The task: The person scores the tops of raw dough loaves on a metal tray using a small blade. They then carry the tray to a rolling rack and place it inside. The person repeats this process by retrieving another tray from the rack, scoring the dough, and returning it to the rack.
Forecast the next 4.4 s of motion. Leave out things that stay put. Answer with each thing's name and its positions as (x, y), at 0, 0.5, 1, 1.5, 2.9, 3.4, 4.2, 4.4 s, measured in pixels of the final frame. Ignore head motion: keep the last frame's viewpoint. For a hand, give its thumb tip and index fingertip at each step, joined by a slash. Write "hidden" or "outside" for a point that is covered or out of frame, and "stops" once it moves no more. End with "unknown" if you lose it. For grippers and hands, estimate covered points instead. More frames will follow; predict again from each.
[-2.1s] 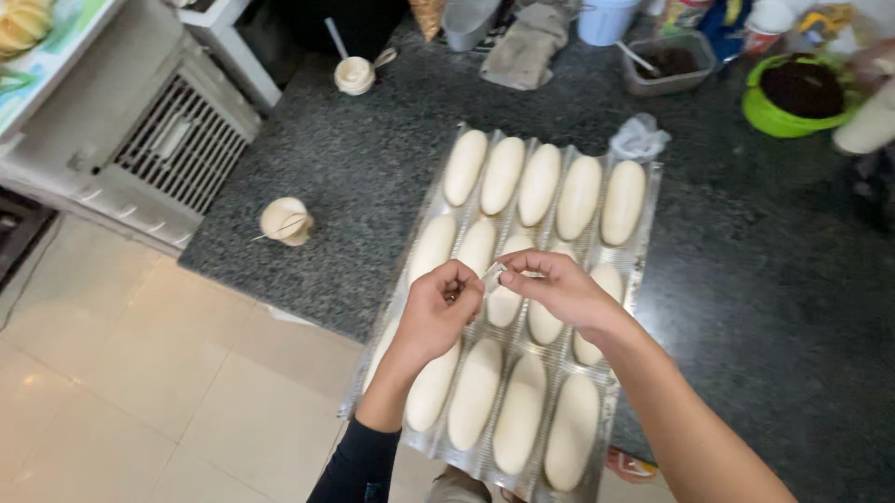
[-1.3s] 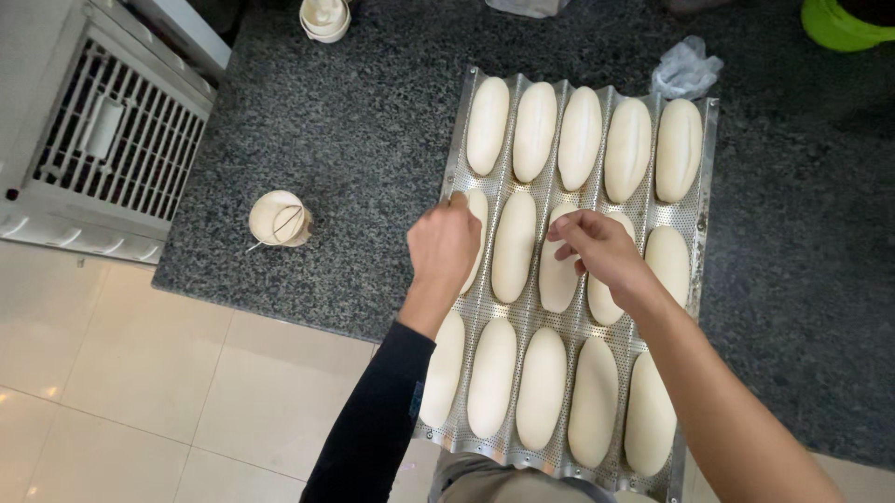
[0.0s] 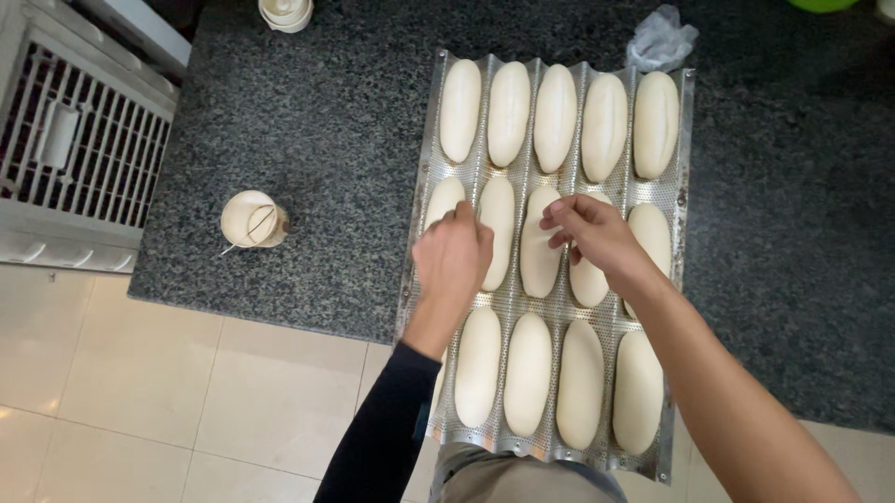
small razor blade: (474, 208) (469, 253) (463, 295) hidden hidden hidden hidden hidden
left hand: (477, 220)/(467, 222) (473, 205)/(465, 200) (464, 309)/(456, 311) (485, 221)/(477, 223) (552, 215)/(544, 213) (544, 295)/(538, 286) (593, 225)/(584, 226) (590, 221)/(584, 222)
right hand: (557, 208)/(547, 219) (561, 214)/(551, 225) (554, 212)/(545, 223) (557, 216)/(548, 229) (628, 223)/(629, 201) (622, 222)/(625, 198) (605, 227)/(611, 198) (606, 226)/(611, 197)

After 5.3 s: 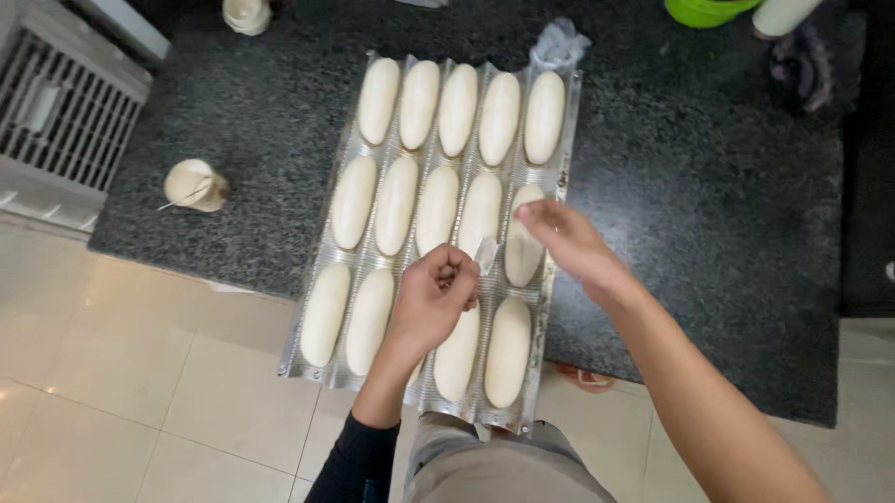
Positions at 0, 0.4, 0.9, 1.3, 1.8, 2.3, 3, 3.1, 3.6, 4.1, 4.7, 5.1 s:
small razor blade: (485, 254) (444, 264) (407, 268) (368, 271) hidden hidden (377, 294) (385, 277) (380, 307) (375, 337) (394, 318) (407, 306)
left hand: (475, 270)/(475, 277) (437, 276)/(435, 286) (400, 282)/(399, 289) (364, 280)/(357, 285) (369, 265)/(361, 266) (371, 266)/(365, 264) (371, 303)/(364, 306) (382, 289)/(373, 289) (388, 277)/(383, 274) (371, 354)/(362, 354) (398, 275)/(393, 274) (383, 374)/(372, 370)
right hand: (527, 216)/(519, 216) (452, 260)/(450, 257) (417, 263)/(423, 266) (443, 236)/(443, 239) (457, 237)/(454, 247) (457, 244)/(452, 251) (458, 248)/(452, 255) (461, 248)/(455, 257) (465, 253)/(458, 264) stops

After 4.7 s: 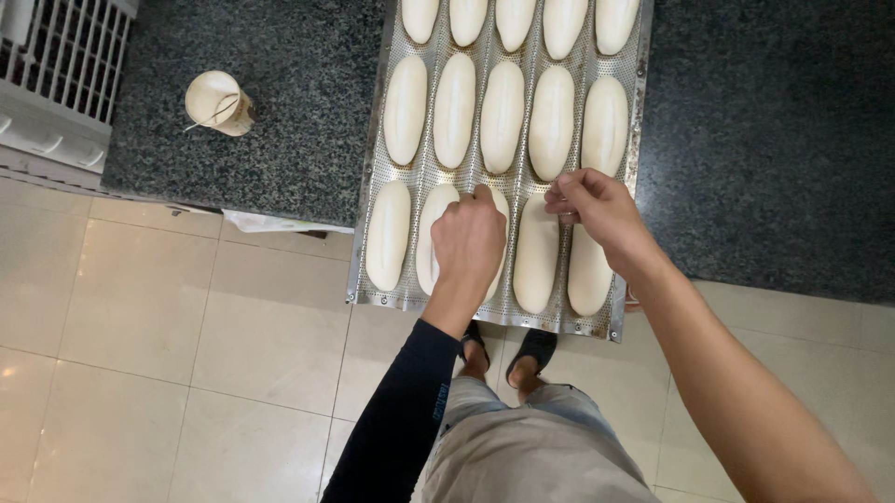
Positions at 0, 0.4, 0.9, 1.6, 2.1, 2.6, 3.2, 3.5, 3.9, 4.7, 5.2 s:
small razor blade: (495, 249) (508, 235) (524, 217) (545, 236) (562, 250) (540, 252) (511, 255) (494, 256) (317, 176) (281, 128) (281, 128)
left hand: (486, 208)/(480, 208) (482, 310)/(470, 307) (522, 233)/(512, 232) (524, 275)/(513, 269) (558, 263)/(547, 264) (577, 212)/(568, 213) (563, 311)/(548, 309) (488, 267)/(477, 271) (306, 183)/(305, 189) (284, 134)/(290, 136) (368, 142)/(372, 146)
right hand: (563, 177)/(552, 191) (566, 172)/(555, 186) (630, 186)/(649, 156) (608, 202)/(624, 162) (598, 201)/(614, 159) (597, 200)/(615, 155) (596, 188)/(612, 141) (634, 143)/(652, 116) (544, 85)/(540, 56) (413, 46)/(412, 29) (598, 25)/(601, 17)

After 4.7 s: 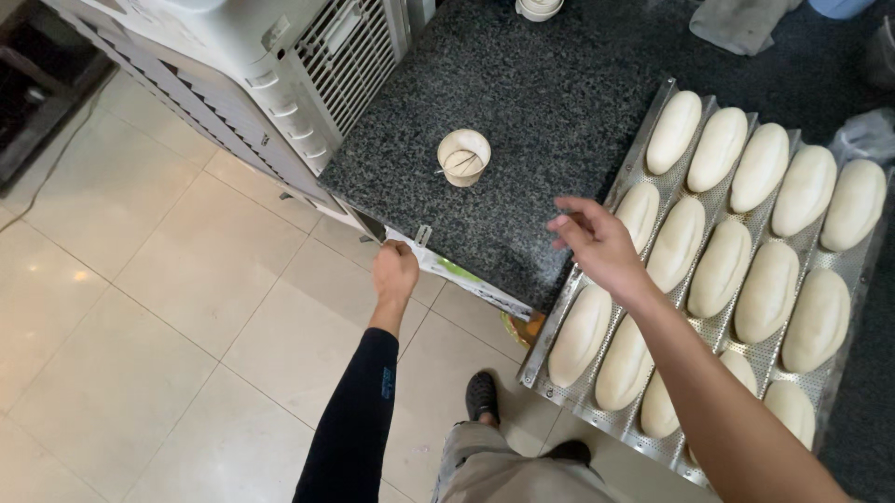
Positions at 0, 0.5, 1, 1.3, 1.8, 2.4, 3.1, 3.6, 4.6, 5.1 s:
perforated metal tray of dough loaves: (719, 271) (719, 271) (719, 271) (748, 369) (629, 375) outside hidden hidden outside outside
left hand: (403, 245)/(405, 246) (489, 273)/(486, 273) (509, 300)/(500, 297) (492, 312)/(485, 316) (428, 310)/(438, 327) (515, 391)/(511, 400) outside outside outside outside
right hand: (562, 219)/(557, 203) (717, 234)/(717, 226) (804, 424)/(802, 429) (803, 438)/(775, 432) (741, 442)/(701, 440) outside outside outside outside outside

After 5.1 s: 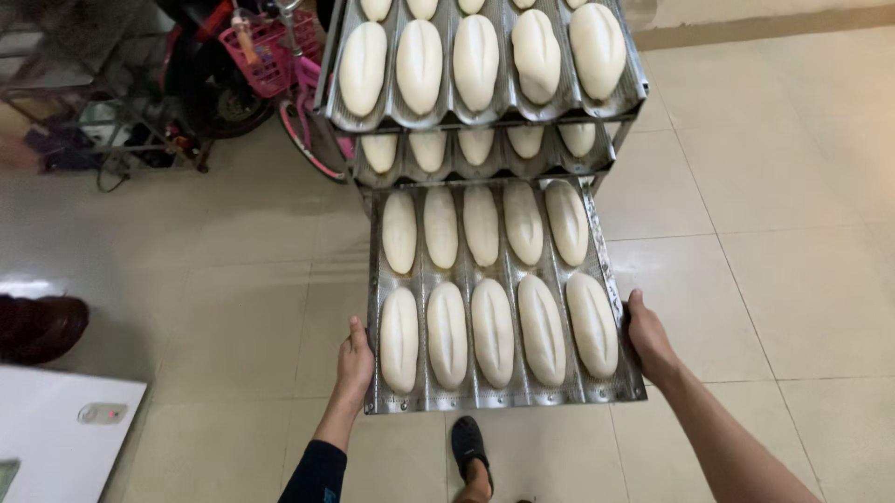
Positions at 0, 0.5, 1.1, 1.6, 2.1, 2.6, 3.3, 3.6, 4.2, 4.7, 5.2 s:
perforated metal tray of dough loaves: (481, 228) (498, 172) (479, 194) (470, 195) (501, 111) hidden hidden hidden hidden hidden hidden
left hand: (355, 319)/(376, 334) (383, 191)/(392, 191) (374, 198)/(392, 198) (373, 179)/(386, 182) (370, 155)/(372, 162) (205, 238)/(160, 230) outside unknown
right hand: (637, 294)/(607, 311) (632, 172)/(631, 170) (586, 189)/(573, 191) (570, 168)/(554, 177) (463, 158)/(444, 174) (159, 148)/(154, 183) outside outside unknown

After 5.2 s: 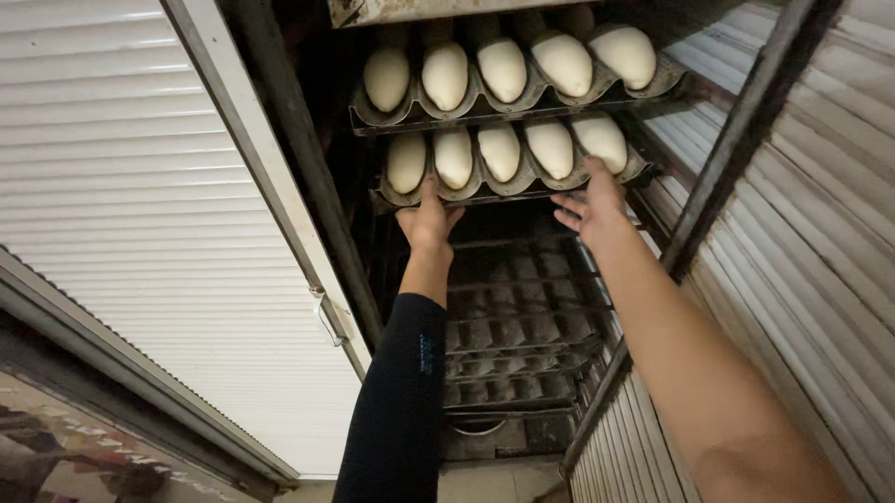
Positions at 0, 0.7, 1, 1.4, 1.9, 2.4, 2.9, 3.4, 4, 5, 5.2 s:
perforated metal tray of dough loaves: (499, 151) (510, 192) (515, 235) (516, 275) (521, 279) (511, 369) outside outside outside outside outside
left hand: (432, 176)/(434, 183) (433, 287)/(424, 272) (414, 353)/(425, 332) (278, 339)/(333, 346) (316, 332)/(364, 349) (246, 459)/(294, 464) outside outside outside outside outside
right hand: (589, 158)/(585, 169) (681, 276)/(651, 267) (864, 369)/(749, 332) (815, 387)/(722, 396) (763, 392)/(722, 386) outside outside outside outside outside outside

